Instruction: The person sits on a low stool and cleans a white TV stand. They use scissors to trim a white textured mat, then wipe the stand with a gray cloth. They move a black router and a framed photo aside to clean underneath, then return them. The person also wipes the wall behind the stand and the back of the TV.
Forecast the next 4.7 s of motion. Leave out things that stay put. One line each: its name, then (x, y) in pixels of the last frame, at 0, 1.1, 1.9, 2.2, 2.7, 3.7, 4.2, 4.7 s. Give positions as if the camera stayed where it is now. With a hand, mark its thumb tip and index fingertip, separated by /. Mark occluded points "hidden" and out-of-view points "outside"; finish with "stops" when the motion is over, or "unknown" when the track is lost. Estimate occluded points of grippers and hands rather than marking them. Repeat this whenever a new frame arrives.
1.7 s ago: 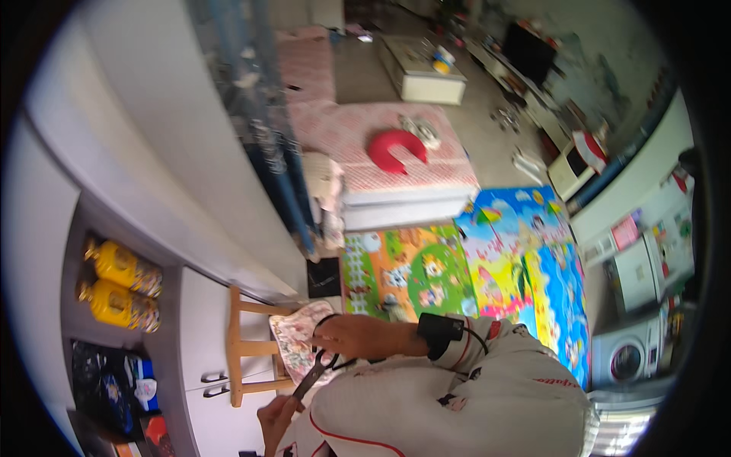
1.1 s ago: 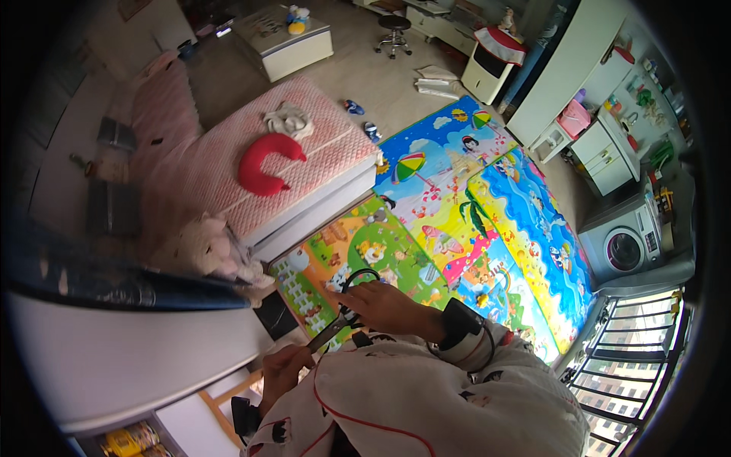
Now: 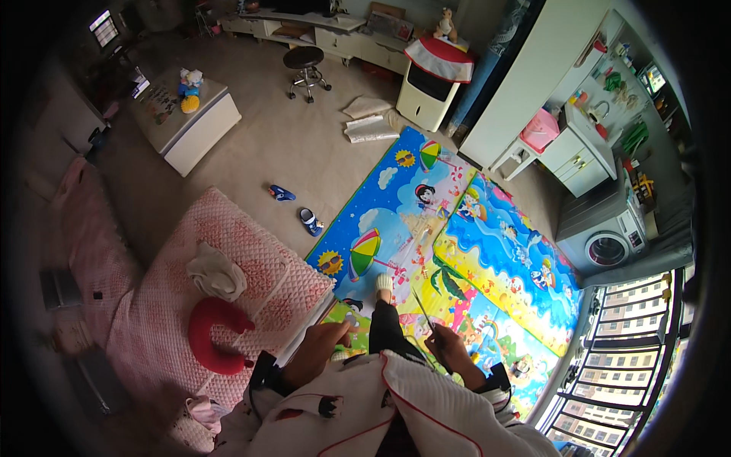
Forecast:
large black-handled scissors: (431, 327) (399, 142) (375, 70) (368, 61) (361, 35) (359, 20) (343, 22) (350, 25)
left hand: (342, 327)/(352, 339) (300, 105)/(314, 109) (278, 36)/(289, 39) (287, 41)/(293, 43) (304, 19)/(308, 21) (309, 17)/(311, 20) (300, 21)/(301, 25) (312, 50)/(314, 52)
right hand: (423, 345)/(428, 330) (392, 143)/(396, 153) (374, 70)/(370, 75) (365, 61)/(363, 65) (357, 33)/(356, 39) (357, 19)/(355, 23) (338, 20)/(341, 24) (342, 24)/(347, 27)

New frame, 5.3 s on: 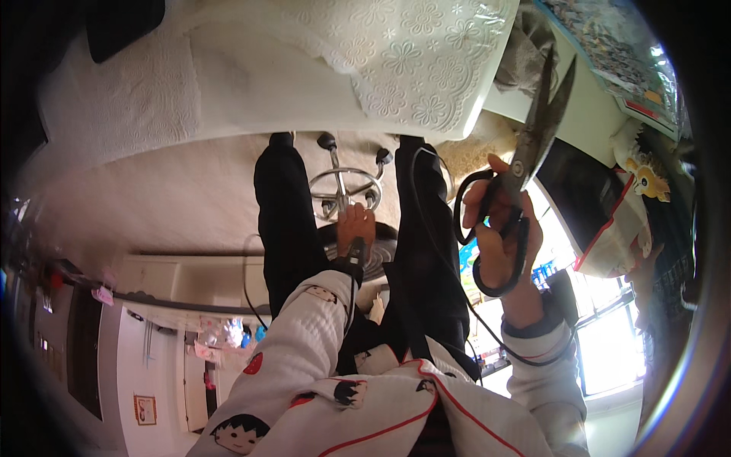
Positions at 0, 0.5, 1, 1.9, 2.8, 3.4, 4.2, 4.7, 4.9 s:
large black-handled scissors: (514, 181) (520, 101) (483, 82) (271, 96) (261, 83) (257, 72) (255, 63) (257, 36) (256, 19)
round black rolling stool: (361, 236) (357, 231) (339, 173) (332, 139) stops
left hand: (367, 223)/(366, 214) (347, 214)/(343, 212) (307, 201)/(310, 196) (153, 87)/(142, 78) (138, 53)/(126, 43) stops
right hand: (481, 221)/(493, 159) (488, 135)/(508, 80) (473, 127)/(485, 74) (248, 96)/(274, 80) (244, 73)/(263, 83) (235, 54)/(254, 70) (235, 39)/(252, 69) (231, 14)/(250, 38) outside/(252, 18)

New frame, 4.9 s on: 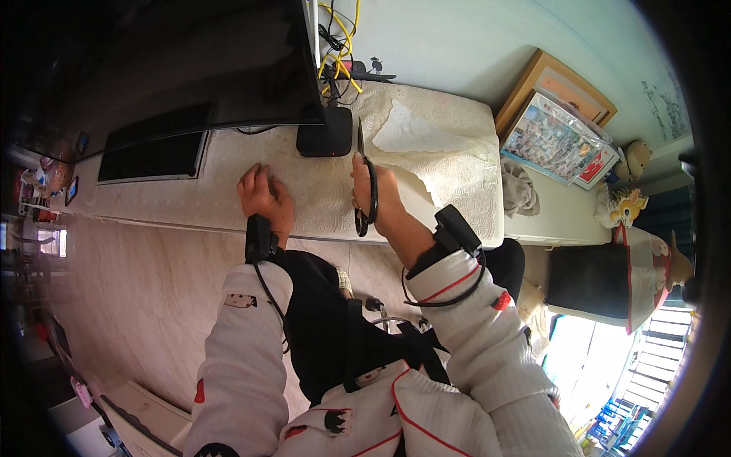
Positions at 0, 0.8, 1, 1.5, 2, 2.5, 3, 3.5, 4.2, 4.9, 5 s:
large black-handled scissors: (364, 177) (372, 201) (327, 221) (299, 200) stops
torn piece of white textured mat: (440, 154) (440, 154) (440, 154) (440, 154) (430, 117) (475, 79) (620, 224) (559, 317) hidden hidden hidden
gray cloth: (520, 190) (520, 190) (520, 190) (520, 190) (520, 190) (520, 190) (520, 190) (520, 190) (520, 190) (505, 182) (515, 189)
left hand: (273, 181)/(268, 167) (273, 180)/(268, 167) (254, 175)/(253, 166) (274, 179)/(255, 162) (273, 174)/(252, 165) (272, 175)/(249, 166) (267, 171)/(246, 161) (261, 166)/(239, 158) (255, 165)/(237, 156) (266, 174)/(248, 164) (267, 174)/(250, 164)
right hand: (353, 158)/(353, 183) (357, 204)/(368, 201) (331, 243)/(339, 211) (375, 178)/(369, 160) (426, 77)/(425, 76) (506, 41)/(506, 45) (649, 241)/(649, 234) (575, 329)/(570, 325) (570, 285)/(571, 286) (508, 201)/(516, 176) (523, 192)/(529, 174)

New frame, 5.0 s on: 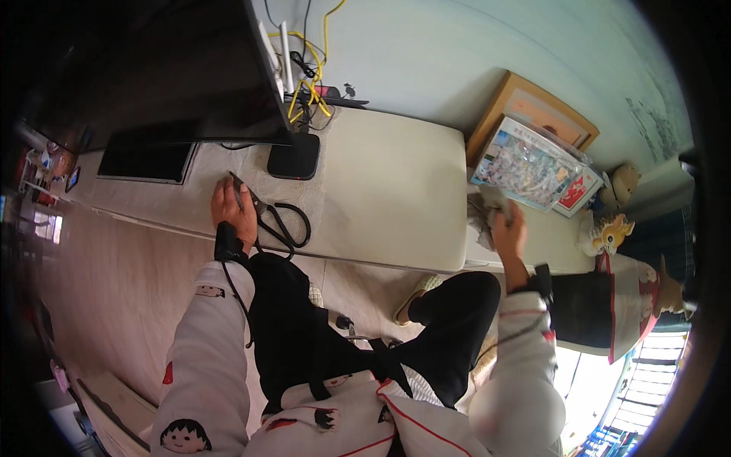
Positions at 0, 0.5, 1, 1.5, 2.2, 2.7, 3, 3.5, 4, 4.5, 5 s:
gray cloth: (487, 215) (403, 210) (401, 215) (401, 215) (399, 142) (376, 205) (437, 170) (435, 177) (394, 222) (385, 149) (408, 207)
laminated group photo: (527, 165) (527, 165) (505, 231) (507, 215) stops
right hand: (495, 218)/(502, 200) (390, 259)/(386, 225) (469, 243)/(483, 220) (476, 222)/(492, 198) (357, 135)/(366, 116) (350, 244)/(342, 215) (421, 178)/(415, 155) (413, 196)/(414, 169) (362, 229)/(353, 201) (352, 152)/(354, 130) (394, 253)/(384, 225)

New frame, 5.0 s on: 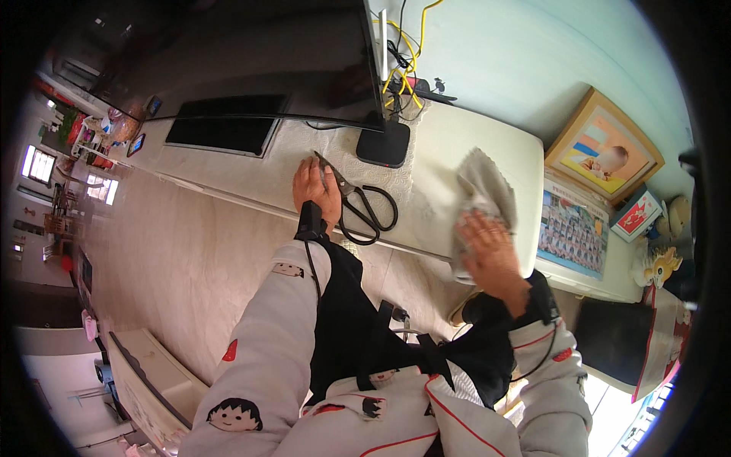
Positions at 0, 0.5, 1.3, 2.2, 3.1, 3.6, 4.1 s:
gray cloth: (484, 208) (488, 167) (487, 152) (512, 217) (481, 159) (505, 195) (505, 189)
right hand: (467, 252)/(462, 222) (459, 173)/(461, 148) (473, 144)/(473, 123) (492, 224)/(494, 194) (468, 136)/(468, 114) (514, 173)/(534, 156) (523, 162)/(536, 150)

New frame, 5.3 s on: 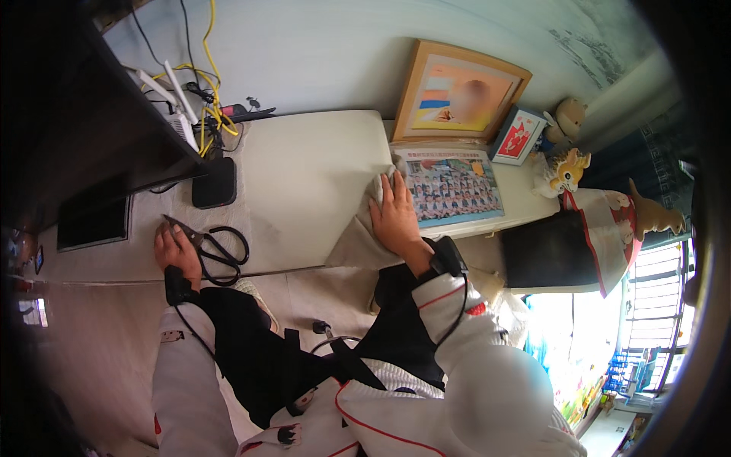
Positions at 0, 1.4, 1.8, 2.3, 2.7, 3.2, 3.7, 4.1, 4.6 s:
round black rolling stool: (332, 342) (332, 342) (332, 342) (332, 342) (332, 342) (332, 342) (311, 346) (267, 333) hidden
gray cloth: (371, 226) (347, 196) (346, 194) (346, 191) (345, 200) (341, 201) (348, 193) (341, 197) (339, 207)
small black router box: (214, 183) (218, 182) (235, 169) (273, 144) stops
left hand: (176, 228)/(167, 221) (241, 201)/(196, 194) (261, 177)/(206, 178) (297, 157)/(245, 150) (206, 240)/(200, 231) (310, 329)/(309, 327) (315, 361)/(310, 360) (268, 336)/(265, 334) (148, 266)/(154, 264)
right hand: (372, 203)/(385, 176) (317, 203)/(316, 172) (314, 203)/(316, 173) (314, 205)/(316, 173) (322, 200)/(321, 172) (333, 203)/(325, 176) (342, 209)/(333, 179) (333, 200)/(325, 173) (248, 256)/(238, 229)

